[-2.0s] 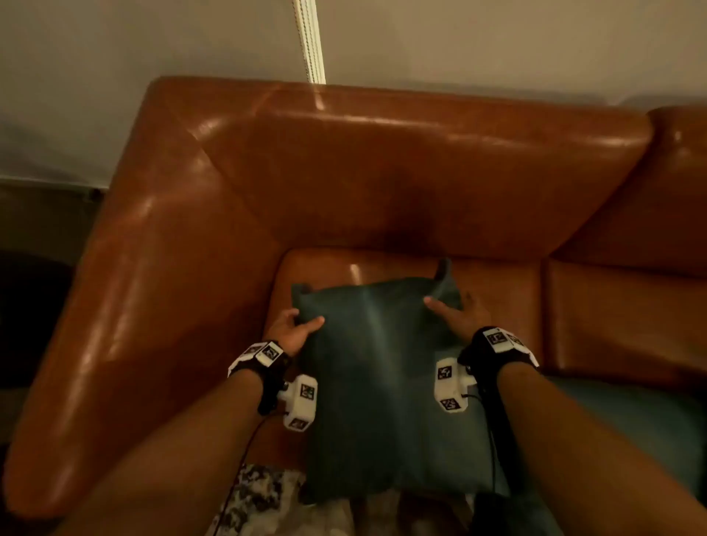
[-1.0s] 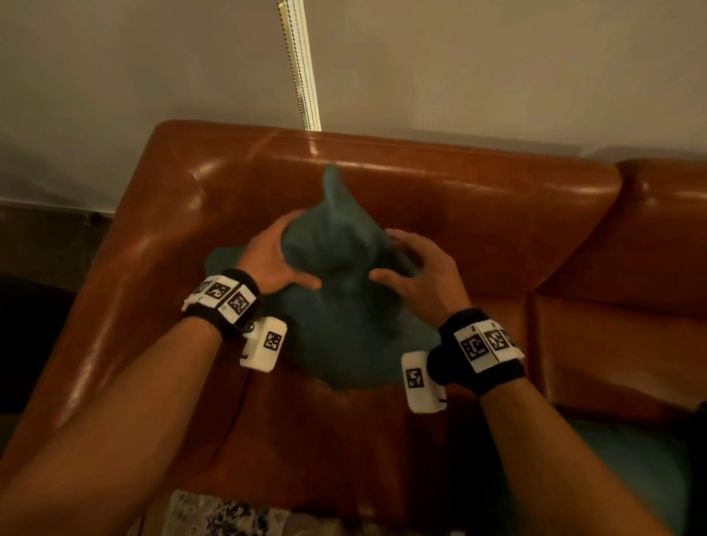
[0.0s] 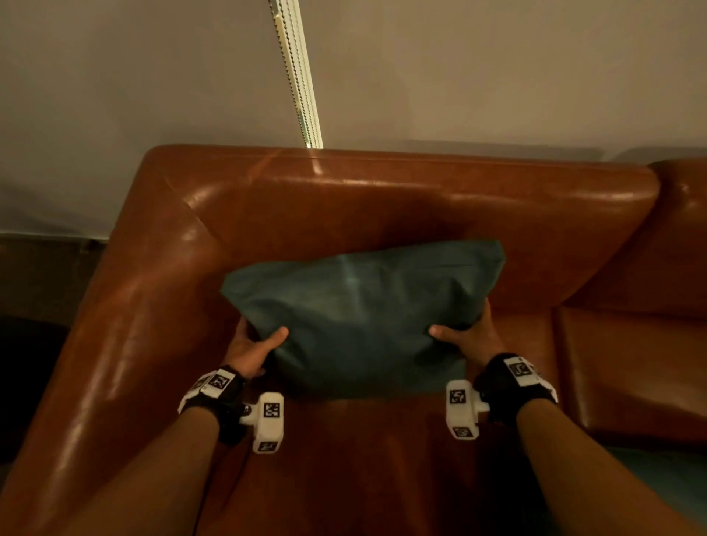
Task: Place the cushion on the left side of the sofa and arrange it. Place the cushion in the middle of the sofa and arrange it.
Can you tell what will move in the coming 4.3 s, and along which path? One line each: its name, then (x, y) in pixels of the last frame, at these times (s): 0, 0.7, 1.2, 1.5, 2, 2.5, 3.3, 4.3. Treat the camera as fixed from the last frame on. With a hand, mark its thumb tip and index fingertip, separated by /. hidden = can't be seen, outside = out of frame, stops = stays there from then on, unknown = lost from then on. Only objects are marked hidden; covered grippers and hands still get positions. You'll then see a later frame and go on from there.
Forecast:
teal cushion: (365, 318) (364, 302) (361, 302) (342, 306) stops
teal cushion: (657, 486) (657, 486) (657, 486) outside outside outside outside outside
left hand: (289, 328)/(262, 311) (316, 327)/(299, 299) (322, 352)/(290, 356) (438, 450)/(417, 436) outside/(550, 493) outside/(677, 381) (686, 367)/(626, 316) (650, 341)/(575, 299)
right hand: (425, 330)/(466, 286) (407, 333)/(459, 300) (467, 398)/(492, 378) (565, 503)/(584, 447) (683, 467)/(672, 452) outside outside outside

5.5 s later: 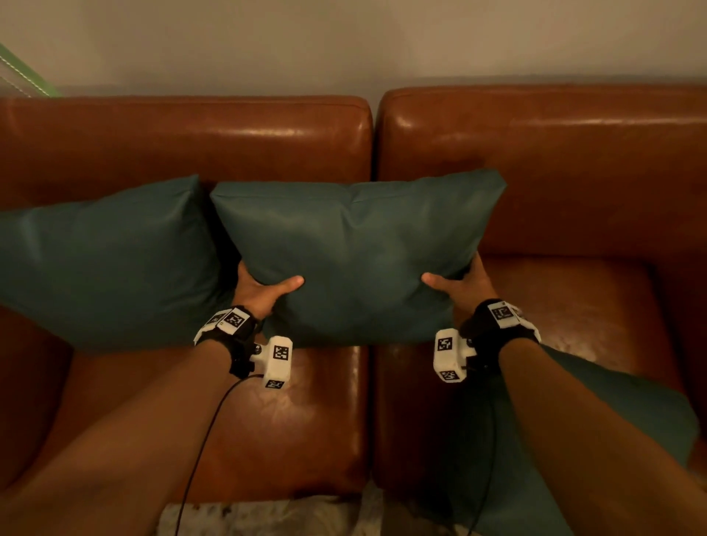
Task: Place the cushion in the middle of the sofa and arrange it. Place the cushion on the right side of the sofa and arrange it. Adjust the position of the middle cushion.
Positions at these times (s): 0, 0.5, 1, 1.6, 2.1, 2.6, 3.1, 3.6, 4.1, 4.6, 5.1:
teal cushion: (552, 448) (624, 498) outside outside outside (687, 249) (647, 253) (621, 253) (666, 250) (645, 252) (637, 258)
left hand: (303, 278)/(258, 254) (438, 383)/(400, 372) (577, 331)/(575, 317) (643, 211)/(635, 201) (607, 254)/(531, 219) (595, 284)/(509, 244) (578, 286)/(487, 244) (555, 292)/(514, 263) (656, 289)/(565, 253) (641, 295)/(561, 255) (467, 333)/(464, 337)
right hand: (418, 276)/(458, 246) (505, 354)/(509, 348) outside outside outside (664, 275)/(690, 239) (676, 297)/(685, 260) (678, 299)/(683, 262) outside outside (570, 349)/(562, 344)

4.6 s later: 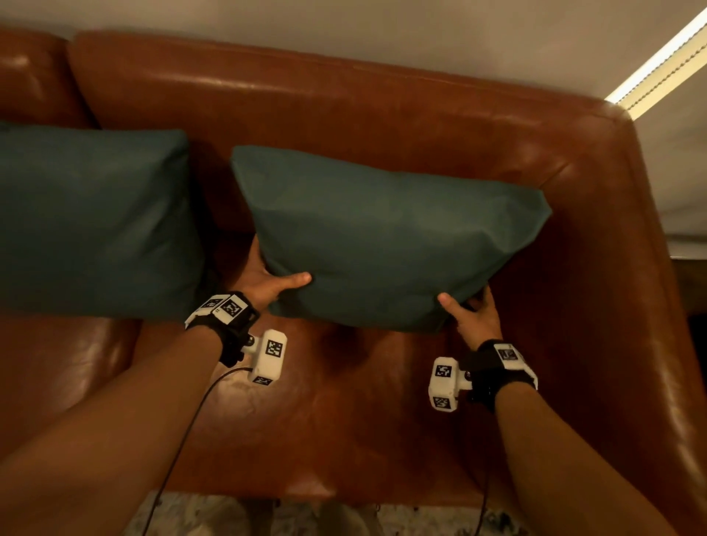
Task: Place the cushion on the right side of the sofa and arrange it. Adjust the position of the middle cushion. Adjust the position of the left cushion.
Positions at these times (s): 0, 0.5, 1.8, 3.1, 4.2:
teal cushion: (88, 221) (88, 221) (131, 215) stops
left hand: (315, 276)/(271, 231) (154, 303)/(158, 309) (2, 233)/outside outside outside
right hand: (438, 295)/(472, 280) (258, 330)/(284, 329) (111, 248)/(188, 214) outside outside

